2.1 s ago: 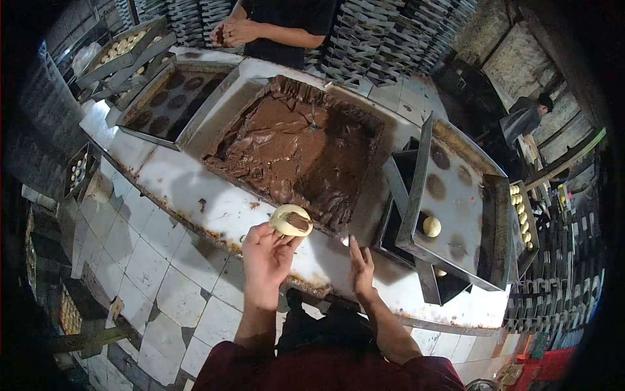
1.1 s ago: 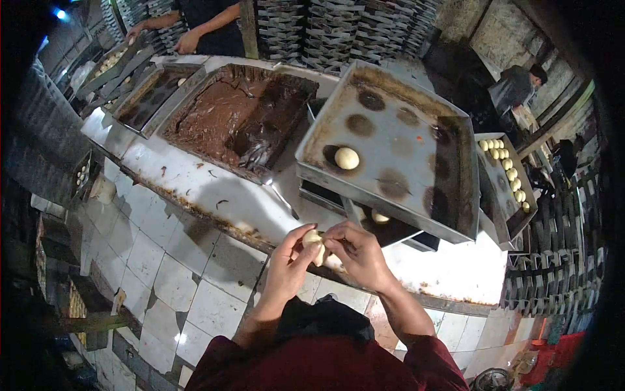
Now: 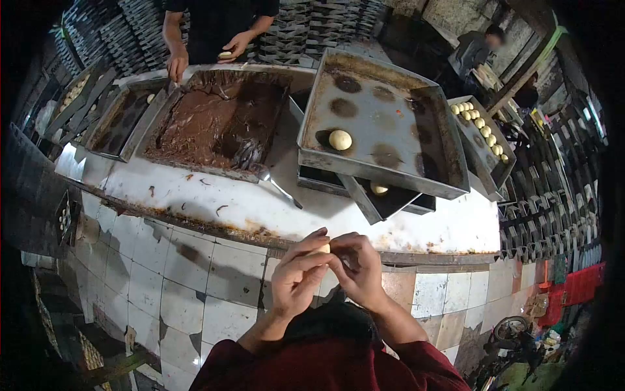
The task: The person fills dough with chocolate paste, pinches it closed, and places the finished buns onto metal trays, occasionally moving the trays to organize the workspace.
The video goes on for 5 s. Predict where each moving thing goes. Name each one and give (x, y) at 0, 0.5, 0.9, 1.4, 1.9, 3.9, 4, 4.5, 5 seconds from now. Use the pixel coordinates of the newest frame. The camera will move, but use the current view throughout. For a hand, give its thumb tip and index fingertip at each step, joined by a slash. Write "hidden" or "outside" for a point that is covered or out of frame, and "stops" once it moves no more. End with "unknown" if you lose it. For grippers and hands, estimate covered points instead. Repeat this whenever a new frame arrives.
metal spoon: (280, 189) (280, 189) (280, 189) (280, 189) (280, 189) (276, 189) (279, 187) (223, 164) (262, 183)
pale dough bun: (321, 250) (405, 256) (431, 260) (395, 214) (390, 152) stops
pale dough bun: hidden hidden hidden hidden hidden (253, 237) (237, 236) (222, 202) (195, 167)
left hand: (318, 260)/(321, 251) (419, 264)/(421, 253) (443, 262)/(446, 254) (395, 208)/(398, 196) (381, 206)/(399, 190) (246, 234)/(251, 223) (237, 236)/(243, 228) (213, 196)/(219, 191) (176, 167)/(188, 158)
right hand: (323, 261)/(331, 249) (411, 263)/(415, 258) (440, 268)/(444, 256) (401, 220)/(411, 208) (386, 160)/(388, 140) (265, 182)/(272, 176) (270, 187)/(276, 179) (218, 160)/(218, 158) (260, 187)/(251, 169)

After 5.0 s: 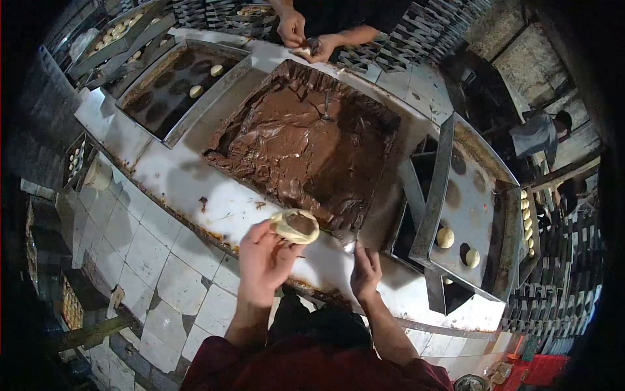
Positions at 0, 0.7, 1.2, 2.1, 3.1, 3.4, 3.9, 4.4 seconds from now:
pale dough bun: (295, 226) (352, 296) (396, 325) (402, 329) (474, 323) (477, 302) (489, 272) (489, 272)
left hand: (273, 225)/(288, 213) (346, 302)/(355, 279) (412, 344)/(412, 332) (412, 345)/(415, 337) (492, 332)/(496, 326) (497, 294)/(497, 295) (482, 332)/(481, 322) unknown
right hand: (356, 258)/(357, 242) (364, 321)/(369, 313) (411, 350)/(418, 345) (411, 357)/(420, 355) (492, 332)/(496, 326) (488, 314)/(505, 302) (513, 265)/(516, 260) (538, 239)/(536, 240)

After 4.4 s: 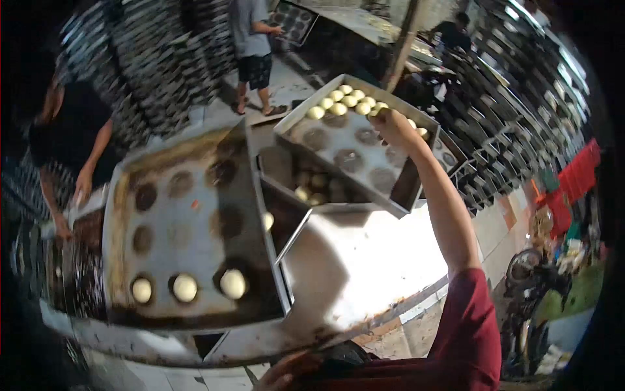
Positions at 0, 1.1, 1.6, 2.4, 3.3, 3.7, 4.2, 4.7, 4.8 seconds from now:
metal spoon: (147, 329) (147, 329) (114, 326) (115, 329) (145, 327) stops
pale dough bun: hidden (201, 373) (149, 346) (114, 324) (145, 350) (164, 359) (154, 355) (172, 360) (186, 361)
right hand: (373, 122)/(376, 125) outside (110, 332)/(108, 326) (121, 339)/(104, 331) (131, 368)/(120, 361) (165, 386)/(156, 382) (139, 375)/(135, 372) (148, 376)/(149, 370) (170, 384)/(167, 380)

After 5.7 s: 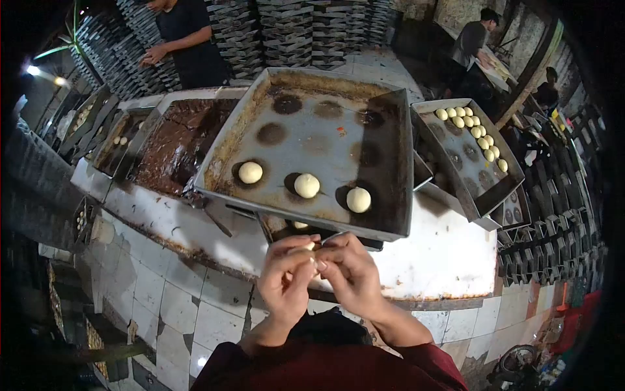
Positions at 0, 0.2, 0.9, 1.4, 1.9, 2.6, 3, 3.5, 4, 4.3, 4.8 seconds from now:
metal spoon: (212, 218) (212, 218) (212, 218) (212, 218) (212, 218) (212, 218) (212, 218) (173, 201) (166, 186) (167, 197) (209, 210)
pale dough bun: (311, 253) (291, 212) (317, 143) stops
pale dough bun: hidden hidden hidden hidden (498, 166) (429, 249) (243, 250) (169, 241) (147, 217) (137, 188) (149, 213)
metal tray of unfilled dough balls: (468, 154) (468, 154) (468, 154) (462, 153) (455, 161) (471, 145) stops
left hand: (306, 261)/(310, 249) (259, 195)/(269, 182) (214, 234)/(245, 214) (235, 183)/(231, 164) (295, 139)/(282, 125) (294, 182)/(296, 158) (170, 247)/(182, 240) (165, 242)/(170, 237) (144, 214)/(150, 210) (129, 190)/(139, 183) (141, 217)/(155, 201)
right hand: (317, 267)/(319, 257) (271, 235)/(271, 207) (305, 138)/(310, 119) (496, 149)/(496, 152) (503, 157)/(504, 161) (429, 273)/(444, 253) (173, 243)/(172, 230) (160, 197)/(159, 190) (154, 184)/(158, 181) (160, 200)/(151, 189) (199, 213)/(193, 200)

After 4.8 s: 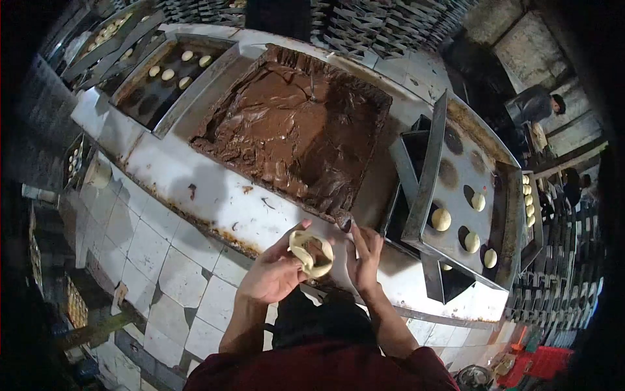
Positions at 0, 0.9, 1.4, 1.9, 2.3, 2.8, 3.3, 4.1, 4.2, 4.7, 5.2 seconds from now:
pale dough bun: (311, 253) (361, 343) (358, 350) (453, 334) (469, 336) (452, 311) (471, 256) (451, 172) stops
pale dough bun: hidden hidden hidden hidden hidden hidden hidden hidden hidden (529, 222) (508, 300)
left hand: (298, 262)/(311, 227) (366, 346)/(367, 330) (362, 354)/(364, 338) (456, 334)/(458, 327) (474, 334)/(475, 326) (458, 318)/(462, 304) (462, 251)/(467, 242) (469, 315)/(465, 303) (471, 317)/(467, 305) (477, 322)/(468, 311) (510, 309)/(506, 292)
right hand: (356, 242)/(355, 227) (375, 357)/(378, 350) (369, 367)/(377, 361) (452, 346)/(461, 342) (471, 348)/(476, 342) (457, 327)/(464, 322) (455, 268)/(480, 241) (534, 189)/(536, 178) (545, 194)/(546, 186) (536, 221)/(530, 218) (506, 318)/(512, 304)

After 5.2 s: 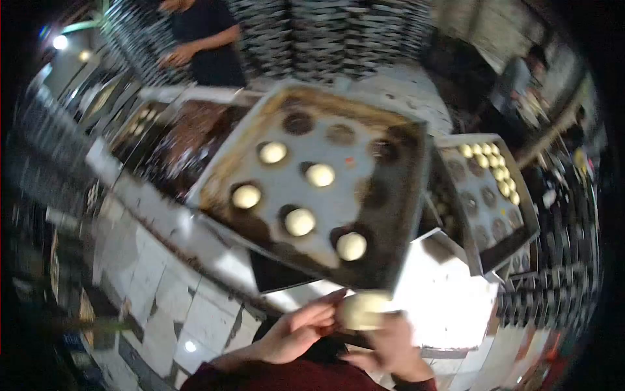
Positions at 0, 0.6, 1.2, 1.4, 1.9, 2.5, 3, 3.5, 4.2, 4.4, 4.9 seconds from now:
metal spoon: hidden (211, 221) (168, 188) (159, 193) (208, 224) (210, 218) (216, 230) stops
pale dough bun: (361, 311) (172, 254) (146, 219) (144, 200) (154, 202) (143, 248) (148, 272) (138, 263) (178, 301) (193, 325) (170, 297)
left hand: (306, 315)/(334, 291) (172, 254)/(179, 249) (141, 217)/(150, 215) (136, 201)/(145, 196) (142, 201)/(159, 190) (139, 253)/(141, 243) (146, 280)/(147, 264) (139, 265)/(143, 252) (177, 301)/(180, 283) (193, 330)/(194, 308) (169, 306)/(169, 291)
right hand: (358, 344)/(372, 319) (200, 224)/(204, 215) (162, 186)/(163, 183) (150, 192)/(151, 190) (201, 225)/(197, 213) (203, 230)/(201, 215) (161, 253)/(163, 245) (140, 260)/(145, 260) (183, 315)/(178, 310) (200, 330)/(203, 326) (175, 303)/(179, 295)

